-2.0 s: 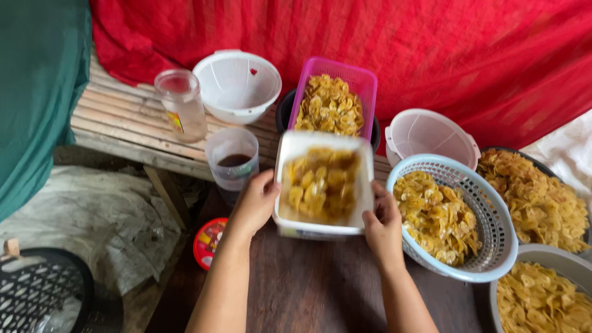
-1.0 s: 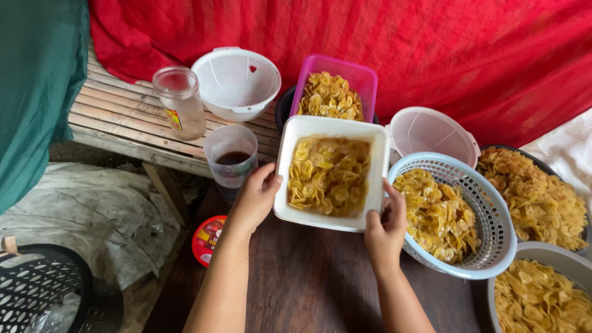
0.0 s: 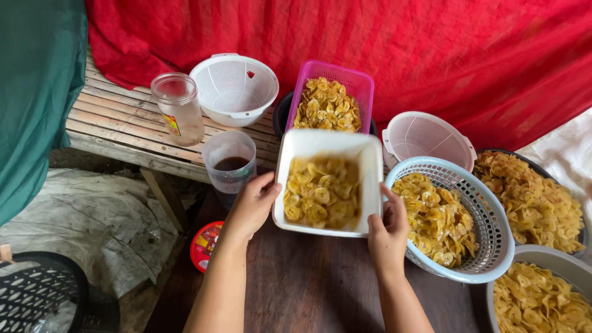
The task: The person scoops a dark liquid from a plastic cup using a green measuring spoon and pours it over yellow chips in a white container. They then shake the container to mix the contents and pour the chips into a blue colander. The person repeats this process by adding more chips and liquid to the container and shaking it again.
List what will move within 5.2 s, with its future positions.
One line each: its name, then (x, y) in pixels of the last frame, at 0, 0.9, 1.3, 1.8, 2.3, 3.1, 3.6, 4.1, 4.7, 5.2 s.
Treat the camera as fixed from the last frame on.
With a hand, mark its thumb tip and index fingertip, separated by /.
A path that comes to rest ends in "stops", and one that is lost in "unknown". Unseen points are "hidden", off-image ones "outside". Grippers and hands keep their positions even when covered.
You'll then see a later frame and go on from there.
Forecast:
white square plastic container: (328, 183) (328, 178) (325, 195) (321, 195) (321, 188) (327, 182) (334, 177) (337, 173) (329, 178) (332, 178)
batch of syrup-coated yellow chips: (323, 191) (324, 177) (317, 199) (317, 190) (321, 189) (323, 184) (330, 179) (331, 175) (326, 183) (328, 179)

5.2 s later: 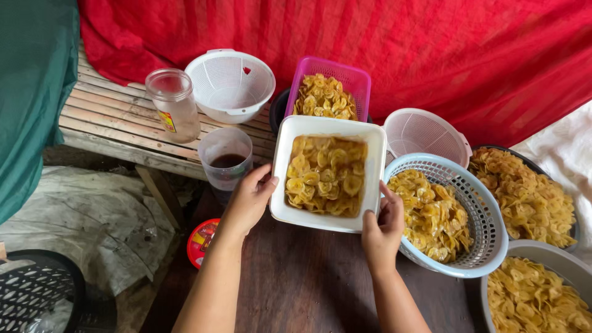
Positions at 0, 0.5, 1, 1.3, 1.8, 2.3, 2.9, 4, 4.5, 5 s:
white square plastic container: (328, 174) (329, 177) (328, 179) (328, 177) (325, 184) (320, 189) (325, 181) (325, 177) (326, 182) (323, 186)
batch of syrup-coated yellow chips: (325, 176) (324, 182) (323, 189) (324, 183) (319, 192) (311, 192) (320, 189) (322, 182) (321, 190) (314, 193)

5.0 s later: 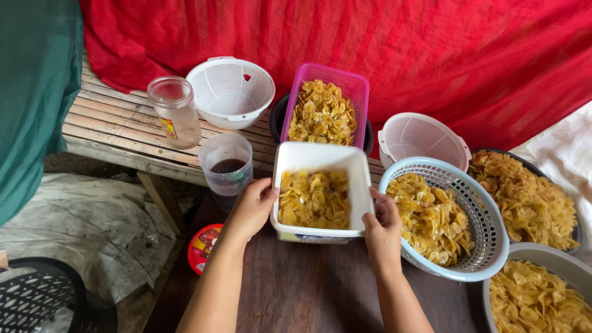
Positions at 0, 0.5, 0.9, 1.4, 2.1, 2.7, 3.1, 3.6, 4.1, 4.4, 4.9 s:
white square plastic container: (322, 191) (316, 201) (325, 177) (324, 183) (318, 199) (321, 190) (322, 182) stops
batch of syrup-coated yellow chips: (314, 199) (312, 198) (322, 179) (320, 191) (312, 200) (315, 198) (321, 183) (321, 182) (324, 183) (321, 182) (315, 191)
left hand: (279, 188)/(280, 186) (277, 185)/(279, 184) (276, 187)/(277, 179) (276, 187)/(277, 178) (277, 190)/(277, 189) (277, 189)/(278, 185) (276, 189)/(279, 185) (277, 191)/(279, 183) (278, 189)/(280, 180) (277, 191)/(279, 182) (276, 185)/(279, 174)
right hand: (365, 215)/(370, 189) (361, 217)/(367, 189) (366, 214)/(376, 187) (366, 215)/(374, 187) (362, 219)/(368, 193) (364, 216)/(370, 190) (363, 219)/(369, 192) (365, 218)/(372, 191) (368, 215)/(377, 189) (365, 218)/(372, 191) (370, 204)/(382, 179)

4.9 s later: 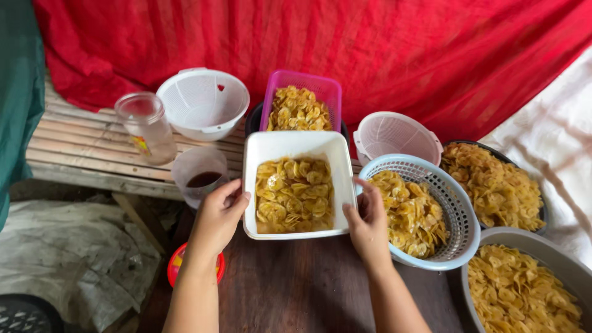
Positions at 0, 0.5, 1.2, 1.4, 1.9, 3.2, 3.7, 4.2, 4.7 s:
white square plastic container: (299, 185) (456, 118) (485, 140) (486, 152) (499, 167) (503, 168) (510, 162) (348, 160) (296, 211)
batch of syrup-coated yellow chips: (294, 194) (461, 126) (425, 189) (414, 211) stops
left hand: (251, 192)/(254, 181) (363, 172)/(350, 162) (367, 210)/(368, 198) (366, 208)/(368, 195) (368, 208)/(366, 197) (368, 207)/(369, 197) (368, 199)/(352, 180) (299, 169)/(286, 141) (254, 213)/(250, 196)
right hand: (346, 203)/(355, 177) (517, 152)/(534, 117) (504, 192)/(489, 171) (508, 194)/(485, 172) (527, 209)/(503, 189) (534, 210)/(511, 190) (558, 217)/(562, 182) (397, 186)/(403, 156) (537, 257)/(562, 261)

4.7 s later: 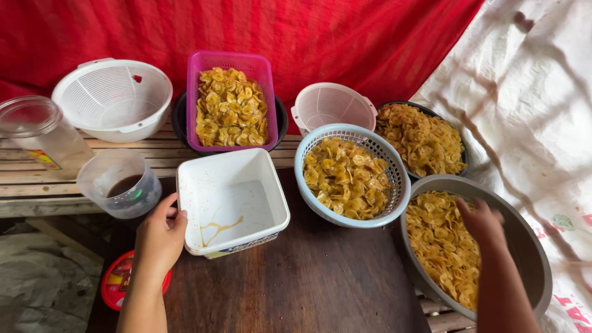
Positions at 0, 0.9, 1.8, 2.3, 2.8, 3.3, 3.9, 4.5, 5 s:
white square plastic container: (232, 202) (238, 198) (240, 198) (241, 200) (242, 199) (244, 200) (248, 195) stops
handful of yellow chips: hidden hidden (465, 250) (470, 244) (434, 155) (242, 207) stops
left hand: (185, 213)/(177, 196) (198, 204)/(187, 186) (197, 206)/(187, 188) (197, 205)/(186, 188) (199, 206)/(192, 189) (204, 209)/(197, 186) stops
right hand: (455, 197)/(475, 196) (423, 244)/(452, 238) (465, 226)/(460, 226) (474, 219)/(466, 219) (439, 133)/(426, 130) (218, 193)/(230, 167) (423, 211)/(451, 209) (410, 232)/(432, 221) (408, 235)/(429, 217)

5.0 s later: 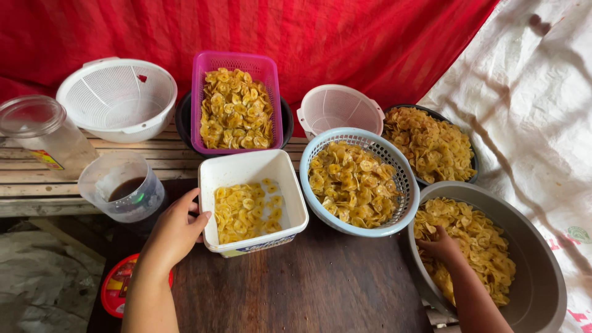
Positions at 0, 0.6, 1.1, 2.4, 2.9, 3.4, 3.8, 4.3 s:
handful of yellow chips: hidden hidden hidden hidden (452, 272) (470, 187) (246, 201) (250, 207)
right hand: (414, 243)/(437, 225) (424, 241)/(442, 228) (461, 232)/(462, 233) (422, 262)/(437, 242) (444, 252)/(447, 246) (466, 178)/(466, 175) (227, 199)/(233, 168) (442, 183)/(447, 174)

